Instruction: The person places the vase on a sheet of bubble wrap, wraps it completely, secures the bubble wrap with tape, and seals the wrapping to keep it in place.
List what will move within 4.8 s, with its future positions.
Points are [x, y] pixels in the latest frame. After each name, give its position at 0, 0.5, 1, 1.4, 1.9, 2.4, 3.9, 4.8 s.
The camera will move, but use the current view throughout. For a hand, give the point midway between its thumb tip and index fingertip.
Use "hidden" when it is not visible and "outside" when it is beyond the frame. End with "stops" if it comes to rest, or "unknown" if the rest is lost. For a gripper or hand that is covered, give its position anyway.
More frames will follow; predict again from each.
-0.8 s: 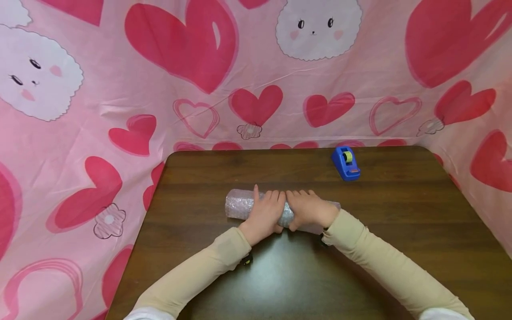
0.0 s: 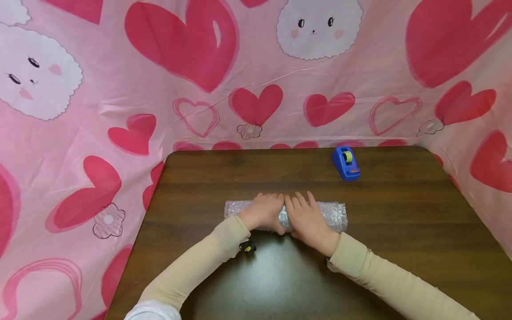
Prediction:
bubble-wrapped vase: [285, 216] [285, 212] [285, 211] [286, 210] [286, 206] [286, 207] [285, 204] [281, 197]
left hand: [285, 217] [283, 215] [282, 213] [280, 214] [281, 209] [282, 209] [282, 209] [283, 204]
right hand: [289, 217] [292, 216] [290, 214] [290, 213] [287, 209] [290, 211] [291, 203] [358, 164]

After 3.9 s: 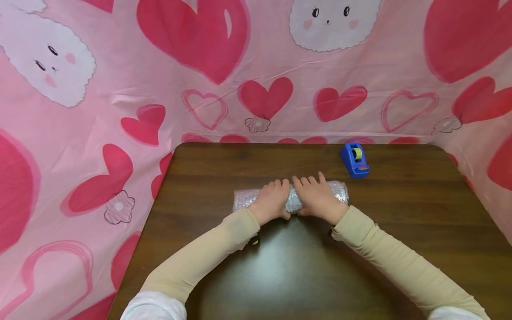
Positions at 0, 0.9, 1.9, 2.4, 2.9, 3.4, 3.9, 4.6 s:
piece of clear tape: hidden hidden [360, 161] [362, 164] [363, 168] [363, 166] [362, 166] [362, 172]
left hand: [288, 204] [289, 199] [289, 195] stops
right hand: [297, 198] [368, 161] [364, 163] [365, 165] [372, 172] [370, 168] [369, 167] [365, 173]

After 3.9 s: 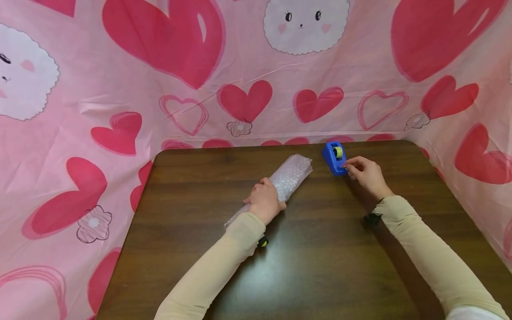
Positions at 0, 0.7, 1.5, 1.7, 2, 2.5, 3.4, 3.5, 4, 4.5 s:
piece of clear tape: [343, 164] [343, 170] [340, 176] [336, 177] [326, 175] [312, 178] [297, 183] [294, 183] [284, 183] [287, 187]
right hand: [349, 165] [346, 171] [343, 176] [340, 175] [330, 176] [315, 181] [298, 181] [295, 181] [286, 180] [289, 189]

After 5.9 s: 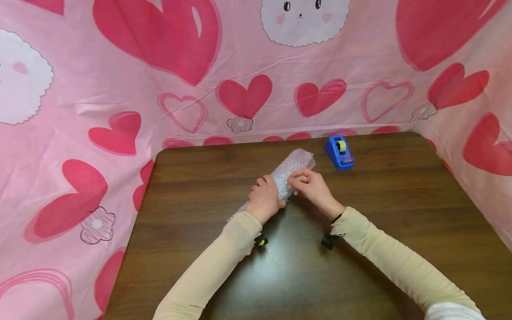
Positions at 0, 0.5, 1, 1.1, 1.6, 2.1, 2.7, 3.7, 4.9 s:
piece of clear tape: [288, 180] [285, 183] [285, 185] [285, 186] [287, 189] [286, 189] [287, 189] [287, 193] hidden
right hand: [290, 180] [288, 185] [288, 187] [288, 187] [290, 191] [288, 190] [288, 192] [288, 197] [303, 199]

